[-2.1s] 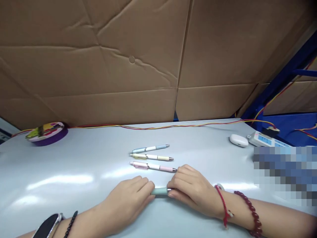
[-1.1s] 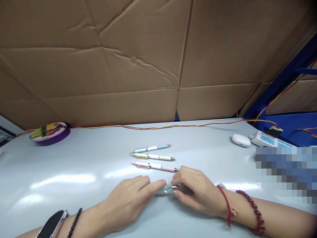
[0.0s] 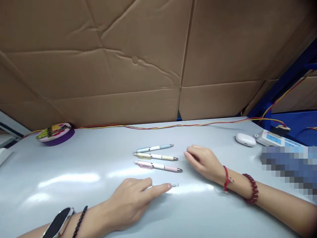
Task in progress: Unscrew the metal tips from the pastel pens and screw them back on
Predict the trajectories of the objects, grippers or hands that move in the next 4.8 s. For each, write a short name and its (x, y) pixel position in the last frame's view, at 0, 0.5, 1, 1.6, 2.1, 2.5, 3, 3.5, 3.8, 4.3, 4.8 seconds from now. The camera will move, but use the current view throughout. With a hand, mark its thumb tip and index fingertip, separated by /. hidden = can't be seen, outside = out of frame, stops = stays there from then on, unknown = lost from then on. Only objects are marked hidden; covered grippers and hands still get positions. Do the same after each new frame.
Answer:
pink and white pen: (158, 166) (158, 166) (158, 166) (160, 164) (164, 177) (159, 207) (157, 202) (158, 205) (158, 207) (156, 208) (159, 204)
metal pen tip: (180, 170) (180, 170) (180, 170) (185, 169) (190, 169) (186, 190) (179, 187) (180, 192) (179, 196) (180, 196) (178, 193)
left hand: (149, 193)/(168, 186) (153, 192)/(156, 191) (153, 191)/(159, 190) (149, 191)/(164, 191) (149, 188)/(162, 190) (153, 210)/(164, 202) (164, 202)/(163, 198) (165, 205)/(163, 201) (165, 209)/(165, 202) (167, 210)/(160, 218) (166, 203)/(164, 219)
right hand: (185, 152)/(193, 163) (185, 158)/(193, 169) (180, 191)/(181, 190) (180, 169)/(182, 176) (190, 161)/(196, 176) (188, 186)/(195, 199) (179, 195)/(178, 192) (177, 200)/(179, 198) (179, 197)/(186, 203) (184, 201)/(181, 205) (180, 198)/(175, 197)

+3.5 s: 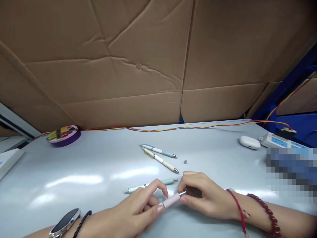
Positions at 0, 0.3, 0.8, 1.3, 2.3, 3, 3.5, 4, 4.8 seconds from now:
pink and white pen: (161, 206) (161, 208) (159, 208) (162, 205) (156, 205) (154, 207) (153, 207) (154, 209) (158, 177)
metal pen tip: (183, 194) (181, 198) (183, 197) (181, 195) (187, 193) (189, 178) (190, 171) stops
left hand: (168, 206)/(166, 203) (168, 210)/(168, 204) (170, 211)/(163, 219) (169, 204)/(167, 221) (163, 209)/(179, 199) (164, 217)/(174, 195) (165, 216)/(177, 197) (163, 210)/(170, 206) (152, 177)/(161, 175)
right hand: (180, 201)/(182, 200) (181, 199)/(189, 206) (187, 203)/(184, 206) (182, 199)/(178, 199) (188, 196)/(185, 197) (184, 170)/(195, 175) (188, 192)/(187, 193) (183, 201)/(180, 203) (179, 160)/(179, 162)

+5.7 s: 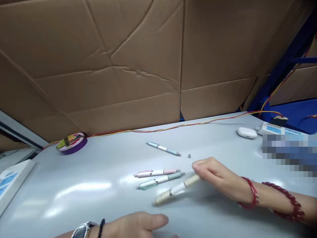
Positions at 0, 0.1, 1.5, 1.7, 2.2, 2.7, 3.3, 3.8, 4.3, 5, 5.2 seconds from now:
yellow and white pen: (178, 189) (185, 213) (171, 203) (171, 199) (170, 203) (170, 201) (168, 198) (168, 199) (163, 192) (155, 166) (153, 168)
metal pen tip: hidden hidden (192, 187) (190, 183) (190, 182) (189, 181) (188, 179) (189, 184) (194, 163) (188, 167) (188, 167)
right hand: (192, 164)/(210, 178) (191, 176)/(211, 190) (192, 185)/(187, 188) (190, 181)/(186, 189) (187, 185)/(194, 196) (191, 185)/(186, 182) (195, 179)/(192, 181) (195, 184)/(192, 184) (195, 166)/(193, 164) (190, 169)/(184, 167) (192, 167)/(182, 160)

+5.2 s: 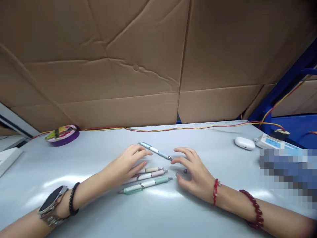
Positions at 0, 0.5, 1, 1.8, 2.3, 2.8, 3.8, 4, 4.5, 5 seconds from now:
blue and white pen: (155, 150) (159, 148) (148, 216) (146, 212) (146, 210) (148, 208) (146, 204) (145, 206) (148, 200) hidden
metal pen tip: (170, 158) (175, 147) (177, 203) (174, 203) (175, 201) (176, 199) (172, 190) (172, 191) (171, 197) (178, 185)
left hand: (145, 160)/(153, 155) (159, 153)/(157, 153) (156, 222)/(153, 219) (153, 219)/(151, 220) unknown
right hand: (181, 174)/(172, 166) (197, 165)/(189, 159) (177, 209)/(182, 213) (173, 210)/(172, 207) (176, 206)/(176, 209) (172, 202)/(178, 203) (177, 193)/(173, 194) (177, 195)/(173, 193) (173, 202)/(171, 198) (177, 188)/(178, 190)

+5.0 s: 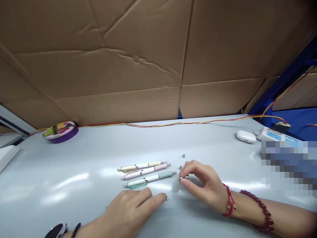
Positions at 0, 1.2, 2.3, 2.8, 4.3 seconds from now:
metal pen tip: (182, 178) (173, 197) (184, 165) (180, 159) (177, 159)
left hand: (152, 203)/(163, 200) (146, 202)/(165, 201) (142, 203)/(162, 202) (143, 205)/(162, 205) (148, 203)/(162, 202)
right hand: (182, 181)/(182, 183) (176, 204)/(172, 204) (186, 167)/(185, 167) (184, 161)/(179, 159) (192, 162)/(185, 159)

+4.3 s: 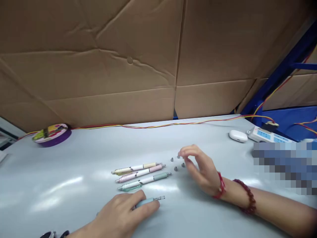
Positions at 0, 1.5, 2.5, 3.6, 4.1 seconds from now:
green and white pen: (145, 181) (145, 181) (145, 174) (142, 172) (142, 162)
pink and white pen: (141, 173) (141, 173) (143, 168) (142, 167) (140, 159)
yellow and white pen: (137, 168) (137, 168) (143, 163) (142, 163) (139, 155)
blue and white pen: (140, 204) (152, 215) (141, 182) (141, 177) (140, 173)
left hand: (141, 206)/(157, 204) (148, 213)/(157, 213) (135, 182)/(144, 163) (139, 177)/(145, 161) (138, 176)/(144, 170)
right hand: (186, 163)/(179, 160) (163, 210)/(160, 212) (183, 159)/(173, 152) (177, 171)/(163, 164) (176, 170)/(168, 156)

